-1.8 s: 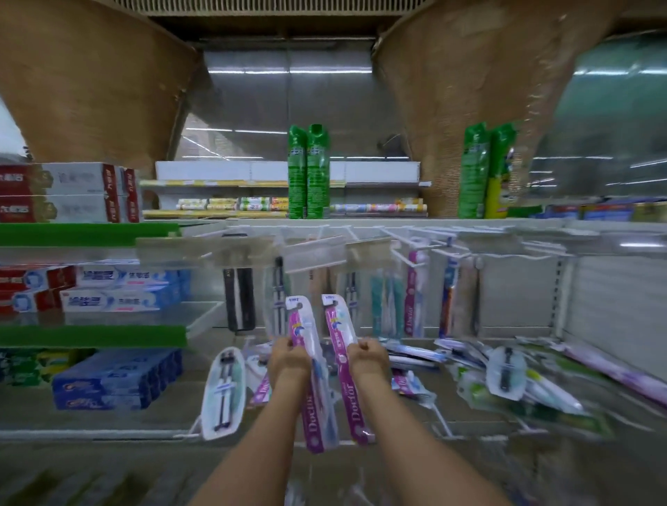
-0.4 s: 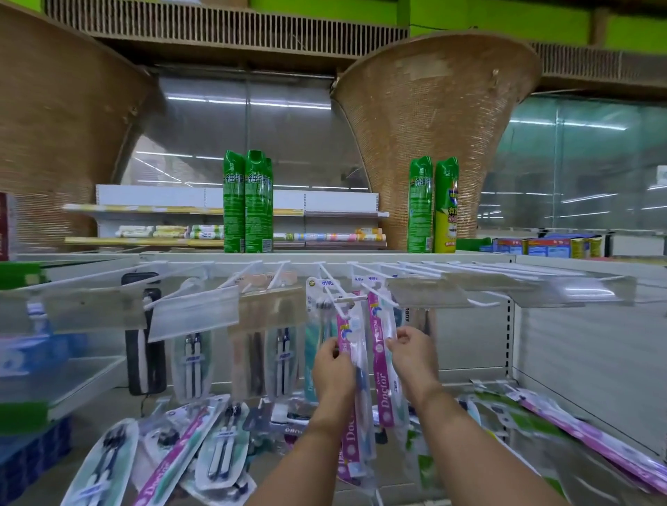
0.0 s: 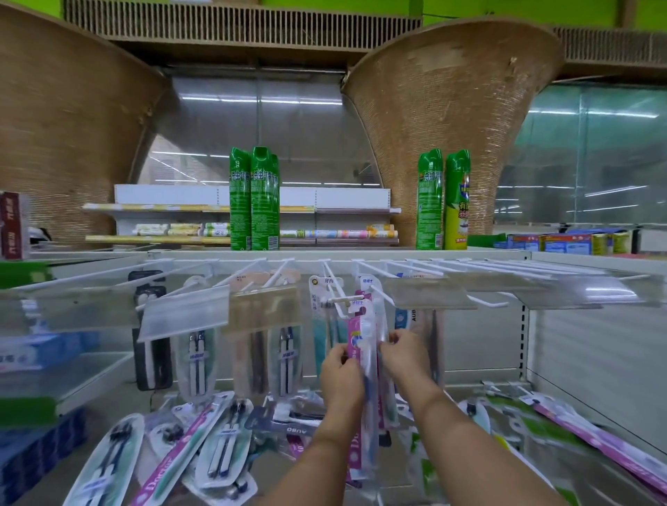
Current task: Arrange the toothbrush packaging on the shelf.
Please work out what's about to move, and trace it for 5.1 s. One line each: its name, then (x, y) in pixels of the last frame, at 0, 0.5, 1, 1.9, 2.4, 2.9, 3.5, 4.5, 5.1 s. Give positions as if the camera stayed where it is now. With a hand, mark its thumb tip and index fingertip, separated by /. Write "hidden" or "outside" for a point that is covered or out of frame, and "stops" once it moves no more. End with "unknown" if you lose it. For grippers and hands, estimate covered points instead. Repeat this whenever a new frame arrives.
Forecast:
pink Doctor toothbrush pack: (363, 388) (411, 399) (408, 368) (369, 333) (378, 344) stops
pink Doctor toothbrush pack: (381, 349) (367, 309) (367, 309) hidden hidden hidden hidden hidden hidden
black twin toothbrush pack: (292, 420) (292, 420) (292, 420) (292, 420) (292, 420) (327, 432) (315, 436) (337, 477) (383, 443)
pink Doctor toothbrush pack: hidden hidden hidden hidden hidden hidden hidden (375, 445) (404, 370)
left hand: (354, 365)/(366, 361) (381, 359)/(393, 348) (370, 340)/(377, 340) (347, 334)/(358, 333) (306, 391)/(306, 378) (299, 404)/(273, 397) (275, 421)/(238, 411) (331, 431)/(331, 435) (375, 406)/(376, 406)
right hand: (382, 340)/(379, 344) (388, 340)/(391, 340) (383, 323)/(384, 316) (377, 321)/(373, 327) (368, 392)/(365, 404) (347, 417)/(366, 404) (348, 436)/(365, 421) (379, 440)/(367, 453) (399, 422)/(397, 399)

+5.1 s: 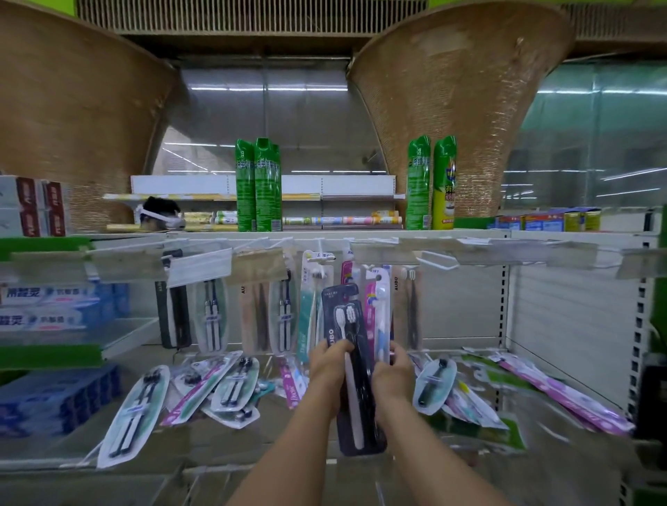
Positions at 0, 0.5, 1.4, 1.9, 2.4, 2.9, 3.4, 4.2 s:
black twin toothbrush pack: (352, 370) (346, 354) (324, 340) (307, 347) (230, 377) (112, 370) (88, 333) (124, 309)
pink Doctor toothbrush pack: (377, 323) (374, 322) (360, 315) (342, 314) stops
left hand: (351, 349)/(352, 350) (346, 334)/(346, 334) (329, 328)/(328, 325) (314, 334)/(315, 330) (218, 359)/(224, 353) (119, 349)/(123, 343) (107, 318)/(110, 309) (140, 303)/(136, 305)
right hand: (372, 364)/(370, 345) (374, 332)/(371, 313) (366, 326)/(357, 321) (327, 326)/(320, 330) (261, 352)/(254, 361) (163, 352)/(152, 361) (143, 327)/(137, 323) (174, 308)/(167, 309)

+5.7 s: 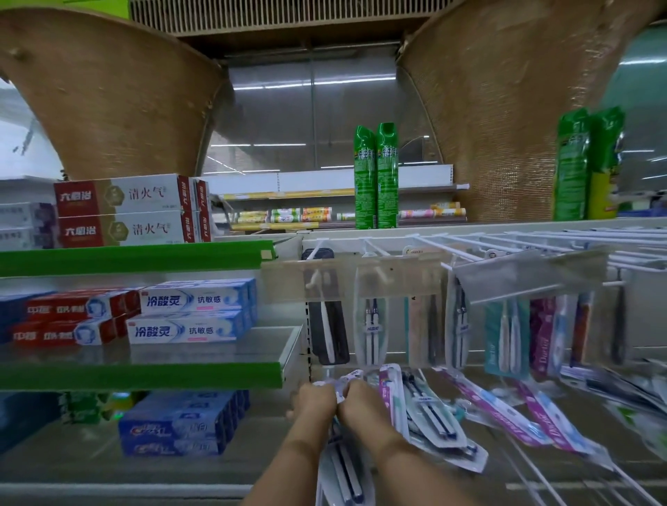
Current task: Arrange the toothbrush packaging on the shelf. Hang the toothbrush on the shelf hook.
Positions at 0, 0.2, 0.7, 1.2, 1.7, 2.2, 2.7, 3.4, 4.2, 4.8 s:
oval white twin toothbrush pack: (342, 454) (340, 453) (349, 423) (368, 418) (377, 389) (393, 386) (398, 376) (383, 339) (384, 347) (384, 347)
pink Doctor toothbrush pack: (394, 407) (394, 407) (394, 407) (394, 407) (394, 407) (394, 407) (394, 407) (394, 407) (394, 407) (391, 426)
left hand: (328, 390)/(318, 388) (332, 410)/(324, 411) (339, 370)/(340, 363) (355, 343)/(356, 345) (368, 327)/(360, 315) (385, 317)/(371, 308) (384, 319)/(374, 301) (376, 336)/(356, 312) (381, 385)/(382, 393) (384, 403)/(389, 389)
right hand: (336, 390)/(339, 393) (332, 407)/(328, 409) (365, 361)/(355, 365) (381, 359)/(378, 370) (403, 348)/(397, 346) (417, 341)/(410, 339) (422, 330)/(412, 333) (404, 355)/(402, 336) (413, 377)/(415, 375) (394, 394)/(391, 392)

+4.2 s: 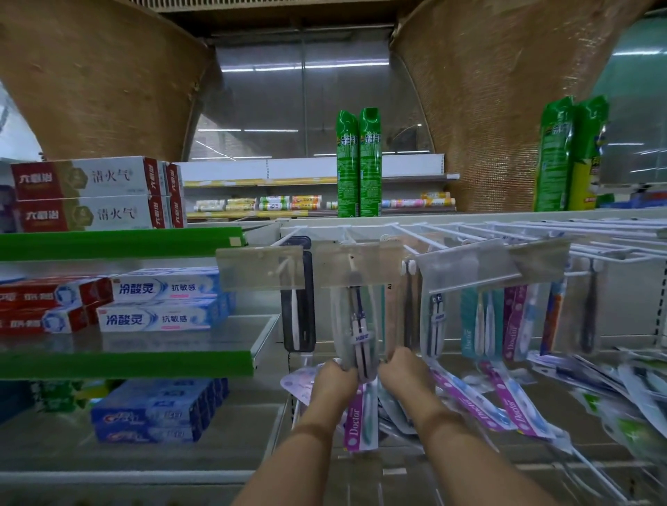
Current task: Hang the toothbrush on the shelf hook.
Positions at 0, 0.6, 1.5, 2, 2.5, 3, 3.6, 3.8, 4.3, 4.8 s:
pink Doctor toothbrush pack: (361, 412) (357, 415) (360, 477) (416, 468) (500, 436) outside outside outside outside (657, 310)
left hand: (353, 373)/(355, 381) (355, 390)/(361, 377) (340, 447)/(347, 441) (334, 397)/(348, 408) (356, 397)/(364, 413) (586, 411)/(585, 376) (583, 343)/(587, 312) (573, 335)/(584, 308) (552, 335)/(541, 303) (490, 374)/(476, 354)
right hand: (385, 365)/(388, 363) (365, 382)/(363, 379) (356, 429)/(366, 413) (398, 413)/(405, 392) (456, 390)/(457, 369) (591, 392)/(588, 375) (595, 328)/(591, 316) (588, 318)/(585, 300) (576, 311)/(566, 296) (564, 345)/(566, 335)

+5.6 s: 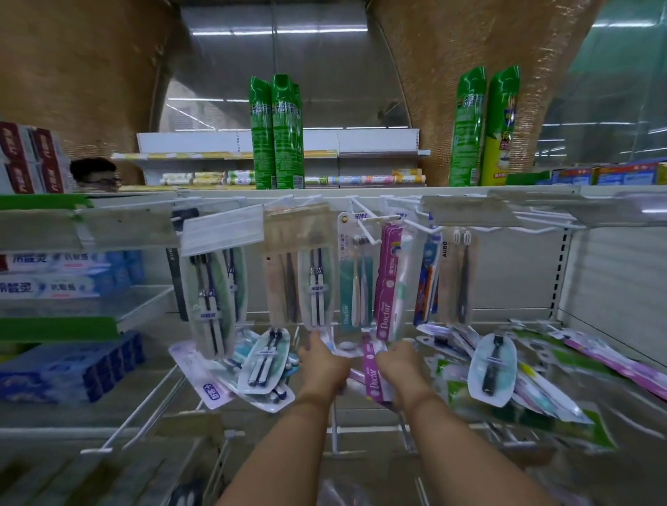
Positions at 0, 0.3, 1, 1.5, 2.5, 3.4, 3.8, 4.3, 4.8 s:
pink Doctor toothbrush pack: (336, 360) (332, 373) (332, 386) (375, 348) (403, 291) (420, 306) (418, 297) (407, 294) (407, 280)
pink Doctor toothbrush pack: (375, 370) (379, 378) (385, 389) (437, 347) (428, 310) (397, 249) (397, 249) (397, 249) hidden
left hand: (348, 366)/(326, 336) (341, 362)/(337, 362) (334, 377)/(327, 368) (384, 348)/(375, 352) (410, 325)/(401, 334) (412, 296)/(416, 262) (409, 294)/(420, 274) (399, 293)/(408, 280) (337, 348)/(338, 330)
right hand: (376, 351)/(382, 353) (381, 362)/(378, 368) (387, 367)/(382, 375) (448, 336)/(449, 333) (428, 284)/(420, 286) (439, 271)/(438, 262) (437, 268)/(435, 259) (420, 261)/(418, 259) (403, 292)/(399, 296)

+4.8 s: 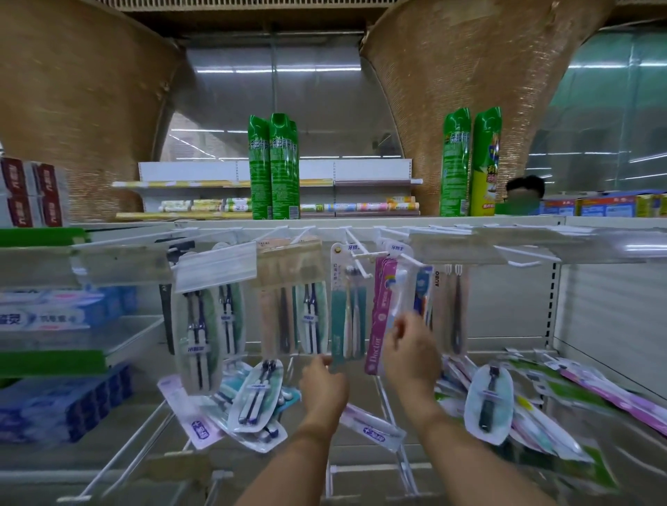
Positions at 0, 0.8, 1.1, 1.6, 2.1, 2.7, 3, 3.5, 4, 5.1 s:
pale pink Oral-B toothbrush pack: (360, 420) (353, 425) (359, 420) (362, 402) (424, 390) (570, 361) (605, 351) (571, 327) (533, 311) (476, 306)
left hand: (331, 381)/(333, 362) (335, 399)/(327, 384) (333, 401)/(339, 372) (337, 370)/(338, 350) (391, 366)/(409, 356) (525, 358)/(551, 339) (545, 343)/(567, 328) (506, 319)/(516, 304) (493, 300)/(505, 293) (462, 300)/(429, 282)
right hand: (397, 323)/(393, 328) (346, 425)/(354, 429) (349, 404)/(351, 409) (354, 381)/(352, 371) (407, 374)/(411, 368) (537, 353)/(545, 355) (557, 337)/(554, 332) (526, 322)/(527, 315) (501, 302)/(498, 297) (471, 293)/(469, 289)

